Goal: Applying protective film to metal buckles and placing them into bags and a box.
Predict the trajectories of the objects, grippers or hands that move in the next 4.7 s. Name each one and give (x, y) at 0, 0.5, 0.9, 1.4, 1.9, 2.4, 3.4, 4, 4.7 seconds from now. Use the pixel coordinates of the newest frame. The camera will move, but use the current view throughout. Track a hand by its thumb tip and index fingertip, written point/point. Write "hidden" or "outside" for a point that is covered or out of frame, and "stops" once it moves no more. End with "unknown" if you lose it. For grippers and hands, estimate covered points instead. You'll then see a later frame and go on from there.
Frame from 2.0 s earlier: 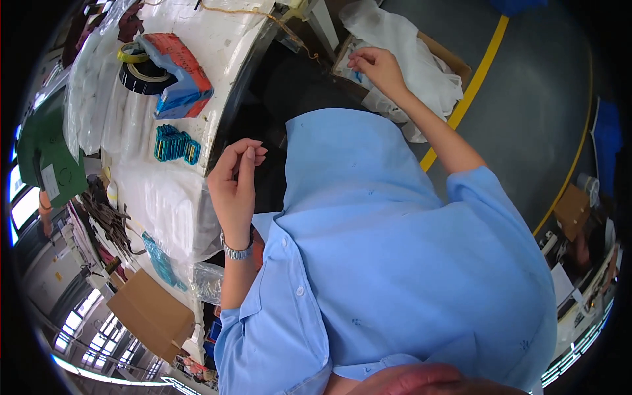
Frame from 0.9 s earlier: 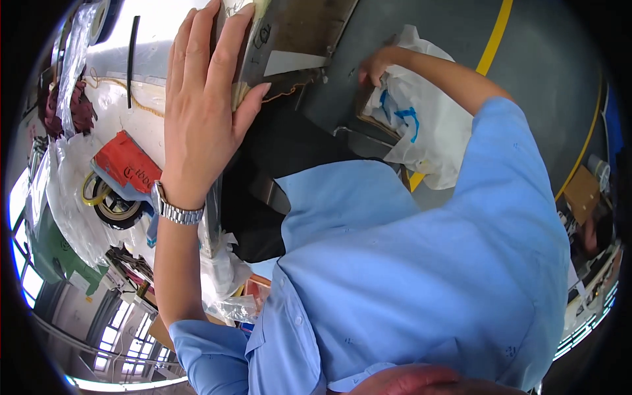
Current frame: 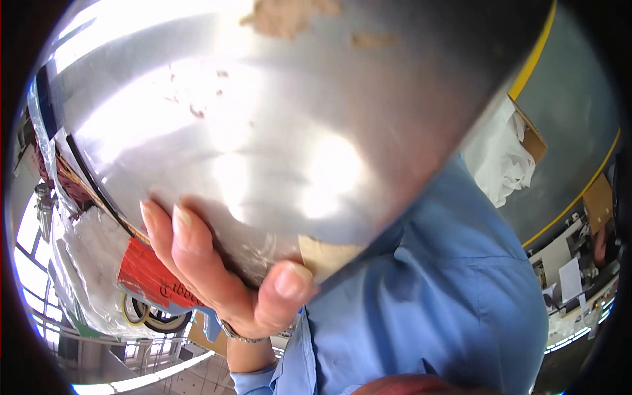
gold metal buckle: hidden hidden hidden hidden (296, 342) (296, 330) (277, 348) (270, 365) (269, 350)
strip of blue protective film: (229, 344) (229, 344) (229, 344) (229, 344) (229, 344) (229, 344) (236, 346) (251, 333) (232, 314)
left hand: (341, 261)/(280, 246) (317, 218)/(268, 209) (304, 241)/(239, 206) (382, 325)/(372, 351) (301, 338)/(302, 331) (292, 331)/(294, 326) (272, 348)/(273, 341) (266, 363)/(265, 355) (263, 347)/(263, 340)
right hand: (308, 66)/(317, 66) (335, 108)/(337, 108) (346, 102)/(347, 98) (378, 127)/(365, 102) (306, 341)/(276, 336) (237, 355)/(227, 336) (244, 354)/(243, 341) (281, 343)/(278, 335) (247, 330)/(240, 315)

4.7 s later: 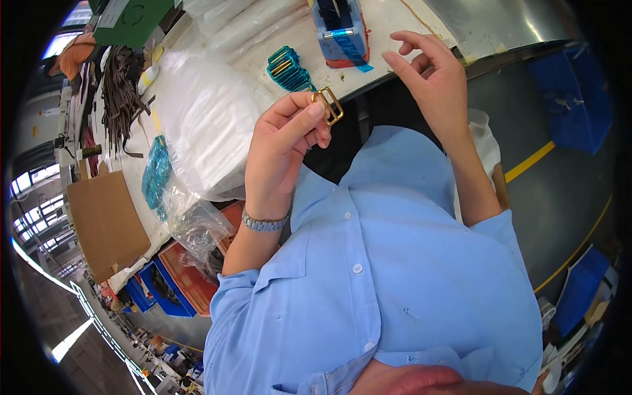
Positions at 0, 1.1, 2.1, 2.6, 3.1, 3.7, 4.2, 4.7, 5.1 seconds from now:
gold metal buckle: (328, 106) (359, 108) (331, 118) (325, 111) (346, 102) (339, 114) (342, 119) (336, 119) (333, 113)
strip of blue protective film: (354, 53) (354, 53) (346, 75) (350, 54) (355, 54) (354, 54) (355, 47) (353, 49) (357, 73)
left hand: (313, 103)/(321, 101) (349, 103)/(354, 104) (322, 120)/(328, 116) (311, 112)/(319, 106) (341, 103)/(345, 98) (331, 111)/(338, 111) (331, 117)/(339, 116) (328, 119)/(335, 117) (325, 113)/(332, 107)
right hand: (388, 57)/(395, 51) (359, 21)/(368, 21) (357, 96)/(354, 94) (364, 76)/(366, 82) (366, 74)/(378, 67) (336, 33)/(347, 38) (352, 21)/(356, 25) (361, 68)/(353, 71) (360, 91)/(355, 98)

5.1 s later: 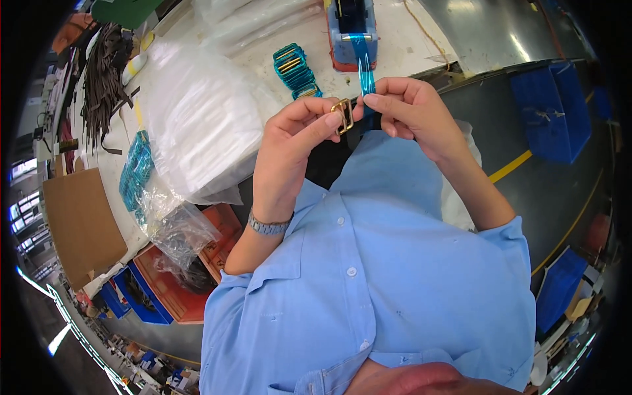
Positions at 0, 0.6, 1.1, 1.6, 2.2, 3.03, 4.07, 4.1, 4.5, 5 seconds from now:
gold metal buckle: (343, 116) (354, 116) (357, 122) (359, 128) (357, 127) (349, 117) (355, 111) (355, 109) (348, 98) (345, 94)
strip of blue protective film: (366, 78) (360, 91) (356, 90) (357, 92) (357, 92) (351, 79) (354, 76) (353, 75) (348, 72) (345, 68)
left hand: (336, 115)/(341, 110) (344, 115)/(347, 114) (349, 113)/(352, 116) (355, 120)/(358, 120) (347, 114)/(354, 116) (346, 100)/(347, 108) (348, 123)/(351, 118) (346, 122)/(349, 118) (347, 99)/(347, 103) (346, 87)/(340, 99)
right hand: (369, 96)/(361, 102) (365, 131)/(353, 136) (367, 141)/(347, 141) (364, 144)/(345, 142) (366, 155)/(348, 145) (353, 137)/(345, 94) (362, 118)/(345, 112) (362, 116)/(344, 113) (364, 98)/(340, 116) (351, 121)/(344, 100)

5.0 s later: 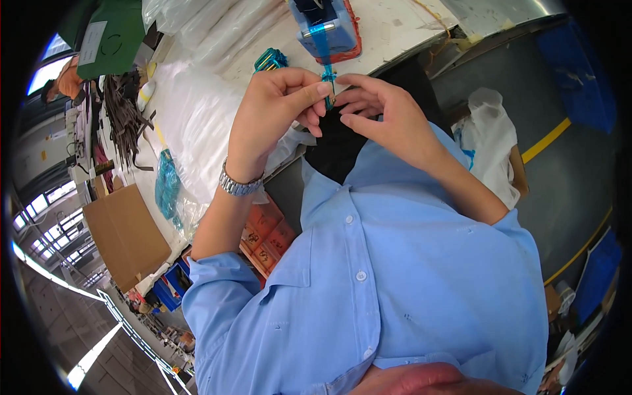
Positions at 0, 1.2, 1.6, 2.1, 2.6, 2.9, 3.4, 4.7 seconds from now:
gold metal buckle: (330, 91) (323, 84) (334, 76) (331, 74) (334, 61) (345, 78) (338, 127) (297, 96)
strip of blue protective film: (326, 62) (321, 52) (329, 50) (326, 50) (326, 42) (343, 70) hidden hidden
left hand: (328, 85)/(327, 96) (310, 60)/(314, 88) (316, 69)/(308, 76) (333, 81)/(330, 75) (329, 56)/(337, 63) (345, 77)/(351, 88) (330, 124)/(329, 124) (298, 104)/(289, 94)
right hand: (345, 117)/(338, 94) (322, 100)/(317, 71) (332, 92)/(327, 70) (334, 64)/(331, 74) (338, 69)/(322, 51) (350, 95)/(339, 84) (342, 117)/(349, 133) (320, 96)/(309, 74)

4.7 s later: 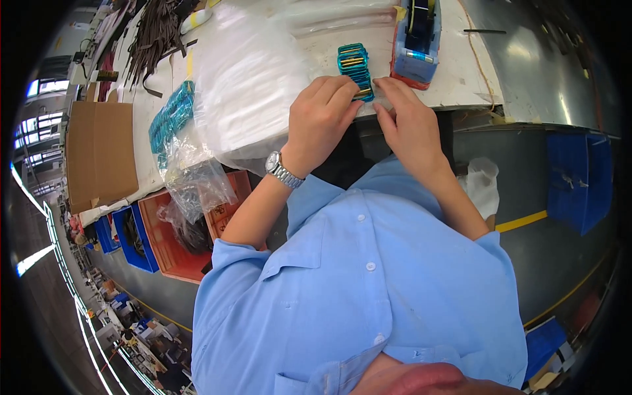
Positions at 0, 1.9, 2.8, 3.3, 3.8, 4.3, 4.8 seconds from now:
stack of blue-wrapped buckles: (353, 57) (337, 33) (354, 51) (359, 51) (358, 49) (338, 33) (261, 85)
left hand: (357, 101)/(358, 89) (330, 30)/(333, 28) (362, 48)/(352, 54) (370, 57)/(357, 56) (373, 52)/(368, 55) (336, 16)/(343, 31) (231, 75)/(275, 66)
right hand: (378, 105)/(379, 83) (364, 86)/(362, 59) (358, 75)/(364, 68) (357, 77)/(364, 70) (360, 80)/(366, 73) (357, 74)/(364, 68) (363, 67)/(373, 62)

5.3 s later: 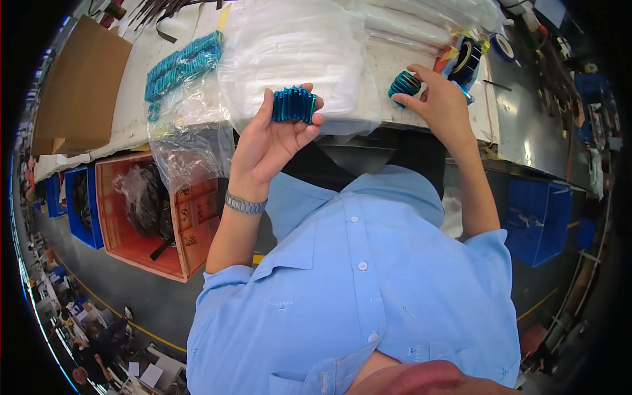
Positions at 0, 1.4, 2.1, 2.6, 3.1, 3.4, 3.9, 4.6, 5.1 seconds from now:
stack of blue-wrapped buckles: (293, 106) (192, 196) (198, 181) (179, 139) (167, 103) hidden hidden hidden hidden
stack of blue-wrapped buckles: (404, 87) (277, 177) (219, 176) (205, 175) (211, 183) (211, 177) (209, 195) hidden hidden
clear plastic bag of wrapped buckles: (188, 109) (188, 109) (178, 119) (185, 105) (184, 111) (185, 105) (191, 107) (196, 89) (199, 85)
left hand: (263, 88)/(310, 86) (178, 200)/(197, 177) (186, 183)/(191, 162) (179, 108)/(161, 104) (169, 88)/(154, 84) (176, 102)/(160, 99) (176, 108)/(166, 108) (176, 99)/(174, 99) (185, 101)/(176, 94)
right hand: (400, 93)/(414, 72) (270, 193)/(252, 179) (206, 168)/(198, 165) (189, 167)/(181, 163) (195, 177)/(190, 172) (195, 175)/(190, 169) (204, 210)/(182, 187) (170, 100)/(185, 81) (181, 74)/(189, 65)

